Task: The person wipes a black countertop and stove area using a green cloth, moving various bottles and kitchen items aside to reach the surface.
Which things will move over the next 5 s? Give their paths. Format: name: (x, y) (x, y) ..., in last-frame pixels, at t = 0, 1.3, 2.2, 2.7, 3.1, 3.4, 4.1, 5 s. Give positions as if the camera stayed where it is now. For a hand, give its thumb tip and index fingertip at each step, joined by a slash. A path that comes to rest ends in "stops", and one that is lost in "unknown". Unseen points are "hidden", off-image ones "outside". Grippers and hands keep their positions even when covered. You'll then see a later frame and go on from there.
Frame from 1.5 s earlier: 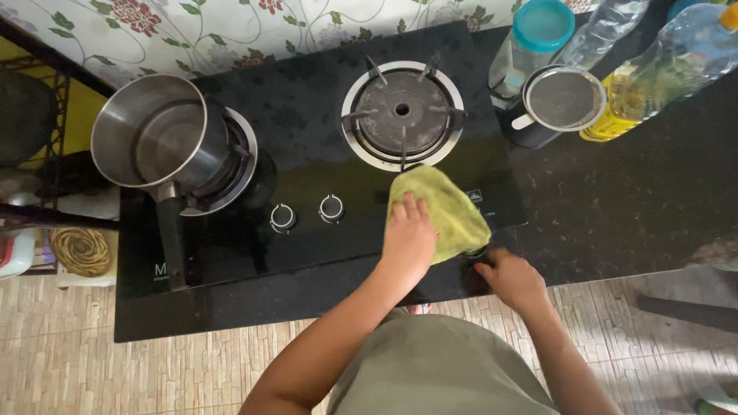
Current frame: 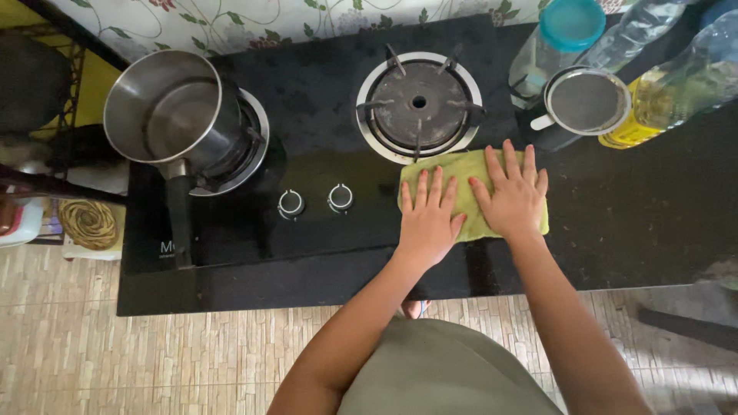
green cloth with black backing: (473, 196) (335, 234) (413, 221) (470, 205) (489, 176) (501, 160) (558, 175) (529, 163)
left hand: (464, 217)/(452, 178) (318, 274)/(298, 230) (382, 276)/(381, 225) (460, 256)/(448, 201) (493, 208)/(484, 156) (511, 187)/(506, 137) (555, 267)/(568, 217) (498, 278)/(493, 239)
right hand: (472, 180)/(489, 146) (341, 250)/(352, 211) (421, 219)/(440, 191) (474, 183)/(490, 153) (511, 160)/(528, 145) (525, 150)/(522, 152) (551, 179)/(568, 152) (521, 193)/(513, 156)

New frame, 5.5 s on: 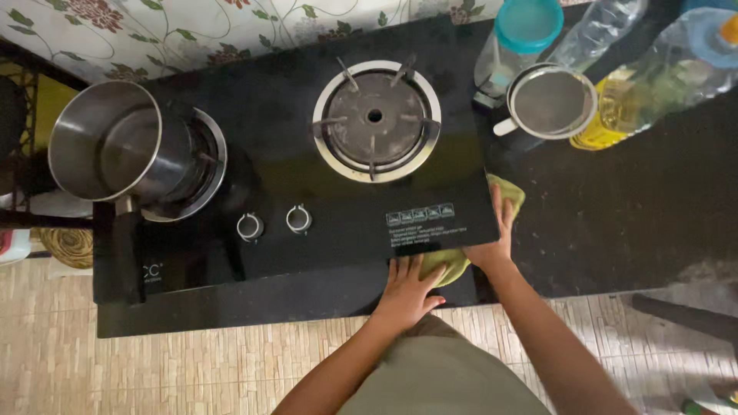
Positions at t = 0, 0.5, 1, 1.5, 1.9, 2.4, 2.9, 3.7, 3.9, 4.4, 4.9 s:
green cloth with black backing: (473, 240) (477, 268) (311, 279) (300, 281) (361, 266) (568, 237) (611, 245) (563, 229) (638, 216) (630, 236) (600, 254)
left hand: (444, 302)/(444, 264) (448, 308)/(438, 287) (269, 284)/(267, 277) (272, 287)/(259, 259) (330, 273)/(320, 244) (528, 265)/(526, 228) (582, 278)/(573, 237) (545, 269)/(527, 229) (602, 251)/(590, 210) (600, 275)/(589, 233) (582, 301)/(573, 245)
right hand: (455, 235)/(463, 196) (482, 257)/(515, 232) (328, 313)/(329, 272) (331, 321)/(326, 283) (387, 306)/(389, 266) (596, 259)/(604, 234) (621, 233)/(660, 209) (571, 228)/(594, 188) (638, 208)/(677, 175) (631, 231)/(666, 200) (599, 256)/(619, 221)

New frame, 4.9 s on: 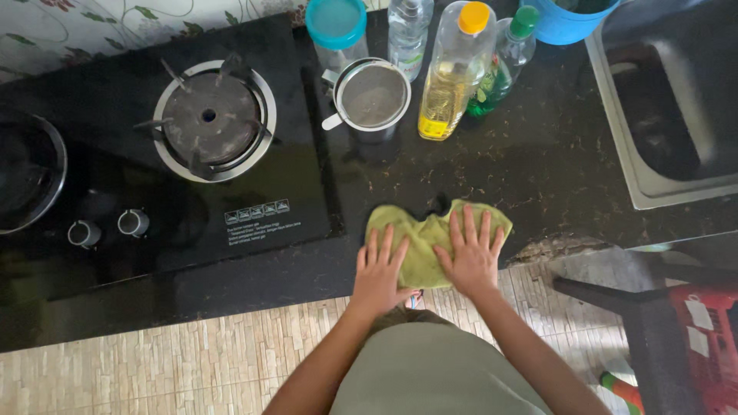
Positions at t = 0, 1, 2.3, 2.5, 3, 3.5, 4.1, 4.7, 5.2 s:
green cloth with black backing: (434, 243) (436, 255) (430, 214) (439, 206) (508, 151) (543, 104) (576, 140) (536, 147) (519, 79)
green dish soap bottle: (500, 69) (500, 69) (500, 69) (500, 69) (500, 69) (500, 69) (500, 69) (507, 70) (518, 69)
left hand: (416, 288)/(404, 236) (388, 280)/(392, 272) (377, 256)/(377, 232) (385, 245)/(379, 231) (481, 207)/(476, 174) (539, 180)/(522, 136) (555, 211)/(544, 160) (576, 89)/(550, 39) (549, 56)/(535, 15)
right hand: (437, 245)/(454, 211) (478, 289)/(478, 273) (420, 213)/(439, 185) (428, 205)/(444, 174) (491, 159)/(503, 126) (523, 111)/(526, 77) (560, 139)/(585, 104) (519, 145)/(512, 115) (507, 81)/(495, 46)

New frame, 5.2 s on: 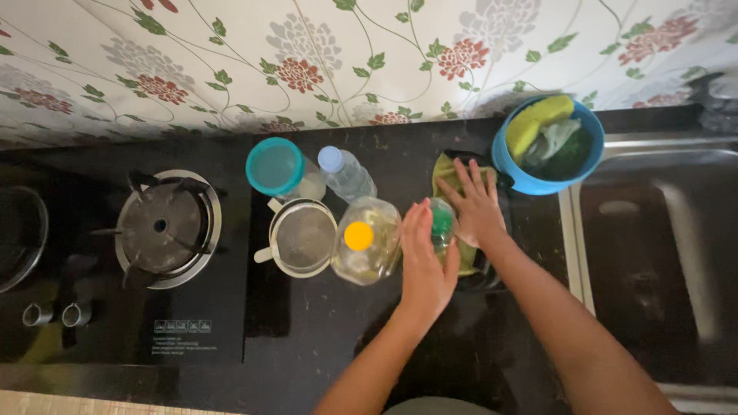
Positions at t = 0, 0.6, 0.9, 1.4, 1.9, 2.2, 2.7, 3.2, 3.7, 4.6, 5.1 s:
green cloth with black backing: (464, 217) (461, 184) (484, 251) (450, 338) (415, 257) (415, 258) (370, 313) (323, 323) (390, 247) (408, 146) (395, 209)
green dish soap bottle: (438, 227) (433, 224) (443, 211) (513, 193) (471, 187) stops
cooking oil bottle with orange cap: (367, 242) (367, 242) (367, 242) (367, 242) (367, 242) (367, 242) (360, 236) (442, 239) (484, 268) stops
left hand: (450, 238)/(425, 207) (450, 233)/(423, 203) (457, 222)/(431, 191) (526, 235)/(504, 189) (442, 329)/(418, 286) (437, 330)/(415, 288) (356, 377)/(348, 338) (302, 380)/(292, 347) (395, 293)/(383, 250) (421, 175)/(392, 141) (402, 286)/(386, 244)
right hand: (451, 216)/(443, 179) (440, 177)/(442, 143) (467, 252)/(471, 217) (425, 333)/(424, 296) (400, 246)/(402, 213) (403, 252)/(408, 216) (335, 270)/(380, 227) (422, 259)/(470, 248) (474, 324)/(521, 309) (432, 365)/(436, 316) (413, 333)/(422, 305)

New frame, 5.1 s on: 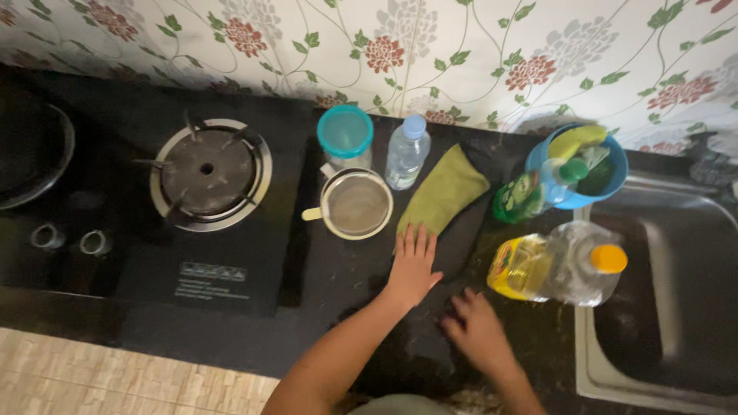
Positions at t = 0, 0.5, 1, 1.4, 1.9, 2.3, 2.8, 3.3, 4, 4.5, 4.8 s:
green cloth with black backing: (445, 202) (364, 268) (338, 289) (378, 247) (356, 302) (380, 317) (503, 350) (476, 356) (280, 318) (282, 324) (333, 341)
left hand: (440, 276)/(432, 233) (342, 341)/(337, 296) (317, 340)/(307, 298) (352, 291)/(354, 249) (322, 345)/(329, 303) (350, 361)/(355, 318) (464, 390)/(476, 347) (443, 401)/(431, 352) (245, 331)/(233, 314) (246, 348)/(242, 322) (284, 358)/(288, 337)
right hand: (448, 321)/(457, 296) (388, 254)/(394, 229) (355, 306)/(374, 273) (403, 257)/(431, 235) (375, 324)/(407, 300) (402, 339)/(434, 314) (523, 374)/(562, 355) (497, 376)/(538, 361) (301, 351)/(316, 315) (308, 358)/(328, 324) (362, 371)/(382, 343)

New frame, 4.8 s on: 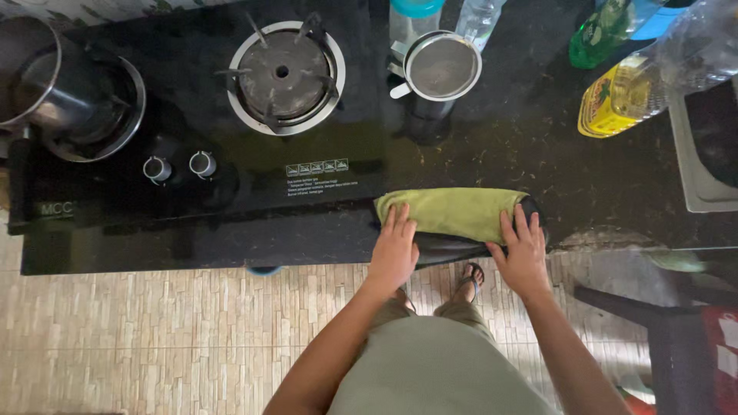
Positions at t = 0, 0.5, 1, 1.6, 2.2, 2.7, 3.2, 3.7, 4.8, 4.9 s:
green cloth with black backing: (455, 220) (452, 220) (466, 223) (471, 223) (370, 219) (374, 200) (423, 222) (480, 192) (515, 110) (512, 110)
clear water bottle with pale blue cap: (479, 21) (479, 21) (479, 21) (479, 21) (479, 21) (479, 21) (479, 21) (479, 21) (506, 5) (504, 5)
left hand: (412, 245)/(412, 225) (402, 223)/(401, 219) (447, 271)/(440, 265) (462, 262)/(452, 216) (360, 236)/(353, 204) (343, 210)/(322, 189) (412, 248)/(400, 209) (465, 227)/(460, 184) (505, 154)/(493, 118) (503, 156)/(490, 122)
right hand: (488, 243)/(504, 211) (494, 241)/(494, 235) (551, 226)/(546, 223) (472, 217)/(493, 185) (380, 236)/(396, 202) (363, 204)/(369, 167) (440, 242)/(448, 206) (494, 199)/(508, 168) (482, 54)/(516, 12) (478, 40)/(519, 3)

